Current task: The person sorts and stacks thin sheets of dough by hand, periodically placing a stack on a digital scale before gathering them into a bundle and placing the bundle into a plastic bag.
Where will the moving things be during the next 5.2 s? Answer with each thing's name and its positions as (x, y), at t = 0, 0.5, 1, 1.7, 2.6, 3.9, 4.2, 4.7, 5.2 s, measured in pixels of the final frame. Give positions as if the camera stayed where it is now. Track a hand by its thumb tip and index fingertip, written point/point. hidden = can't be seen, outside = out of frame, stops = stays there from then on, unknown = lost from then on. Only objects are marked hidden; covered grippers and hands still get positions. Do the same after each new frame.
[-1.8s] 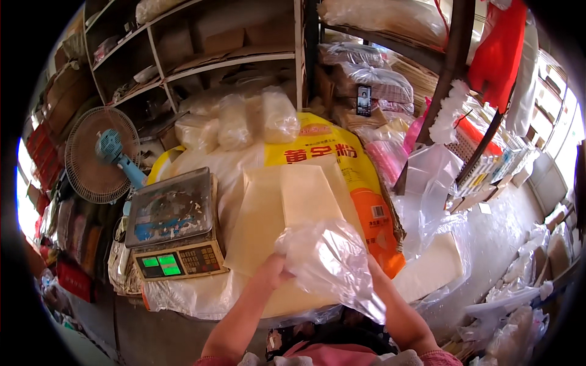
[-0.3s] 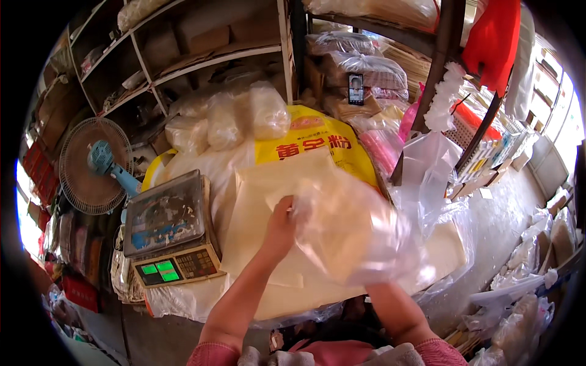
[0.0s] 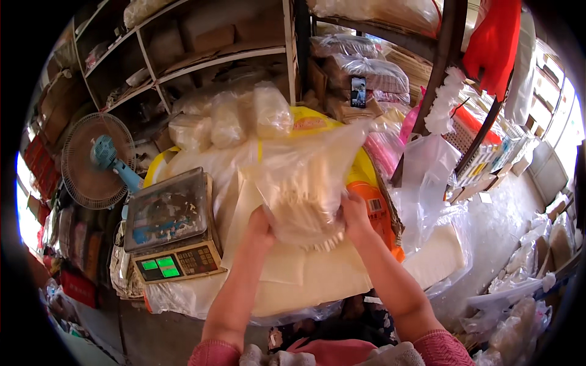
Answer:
bundle of folded dough sheets: (305, 206) (319, 196) (335, 249) (301, 209) stops
clear plastic bag: (307, 186) (318, 198) (337, 250) (302, 215) stops
left hand: (271, 199)/(283, 195) (298, 225)/(294, 217) (301, 205)/(300, 199) (293, 279)/(292, 269) (311, 276)/(305, 274) (305, 276)/(298, 275) (308, 266)/(304, 259) (307, 266)/(306, 261) (291, 267)/(285, 256)
right hand: (337, 194)/(333, 195) (350, 213)/(351, 211) (339, 211)/(339, 204) (340, 296)/(336, 286) (311, 268)/(305, 262) (318, 275)/(314, 264) (315, 270)/(313, 263) (321, 273)/(315, 264) (399, 201)/(412, 194)

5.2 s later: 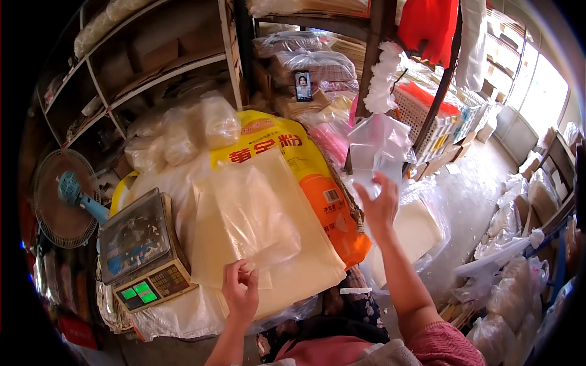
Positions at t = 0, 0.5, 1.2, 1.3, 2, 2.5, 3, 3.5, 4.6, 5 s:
bundle of folded dough sheets: (252, 209) (252, 209) (252, 209) (252, 209) (252, 209) (252, 209) (252, 209) (246, 210) (266, 214) (262, 215)
clear plastic bag: (377, 154) (356, 195) (309, 299) (292, 292) (276, 292) (281, 297) (275, 272) (239, 175) (268, 217) (254, 198)
left hand: (257, 271)/(248, 260) (293, 279)/(287, 263) (298, 287)/(294, 266) (280, 277)/(270, 264) (259, 276)/(258, 286) (276, 298)/(271, 287) (237, 254)/(241, 253) (211, 233)/(214, 223) (259, 237)/(258, 234) (218, 138)/(216, 122)
right hand: (357, 188)/(369, 179) (366, 226)/(364, 227) (332, 267)/(334, 260) (329, 269)/(333, 267) (348, 255)/(349, 244) (320, 314)/(326, 305) (296, 238)/(298, 241) (300, 187)/(292, 190) (290, 239)/(292, 232) (302, 195)/(307, 180)

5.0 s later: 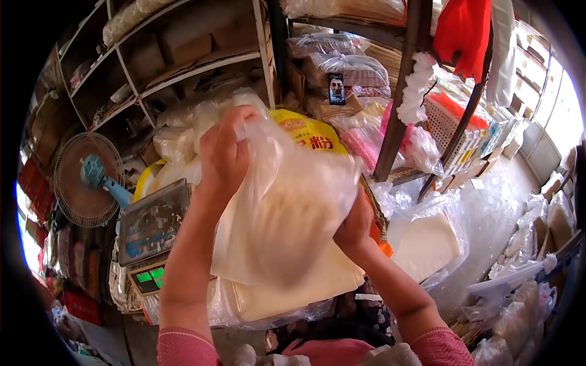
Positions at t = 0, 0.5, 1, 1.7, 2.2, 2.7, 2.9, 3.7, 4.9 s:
bundle of folded dough sheets: (291, 215) (278, 216) (278, 216) (278, 216) (278, 216) (278, 216) (278, 216) (268, 212) (173, 162)
clear plastic bag: (291, 215) (278, 218) (278, 218) (278, 218) (278, 218) (278, 218) (278, 218) (267, 212) (173, 162)
clear plastic bag: (291, 201) (281, 222) (284, 219) (283, 226) (280, 221) (281, 220) (282, 218) (279, 212) (173, 162)
left hand: (254, 137)/(253, 120) (270, 284)/(275, 274) (295, 284)/(295, 277) (273, 275)/(274, 275) (296, 285)/(295, 275) (297, 272)/(293, 271) (300, 277)/(299, 272) (263, 237)/(269, 231) (273, 270)/(261, 248)
right hand: (332, 199)/(338, 185) (331, 310)/(329, 299) (305, 271)/(298, 266) (331, 282)/(330, 277) (300, 282)/(299, 269) (306, 274)/(302, 267) (310, 284)/(307, 277) (299, 233)/(301, 221) (320, 255)/(313, 232)

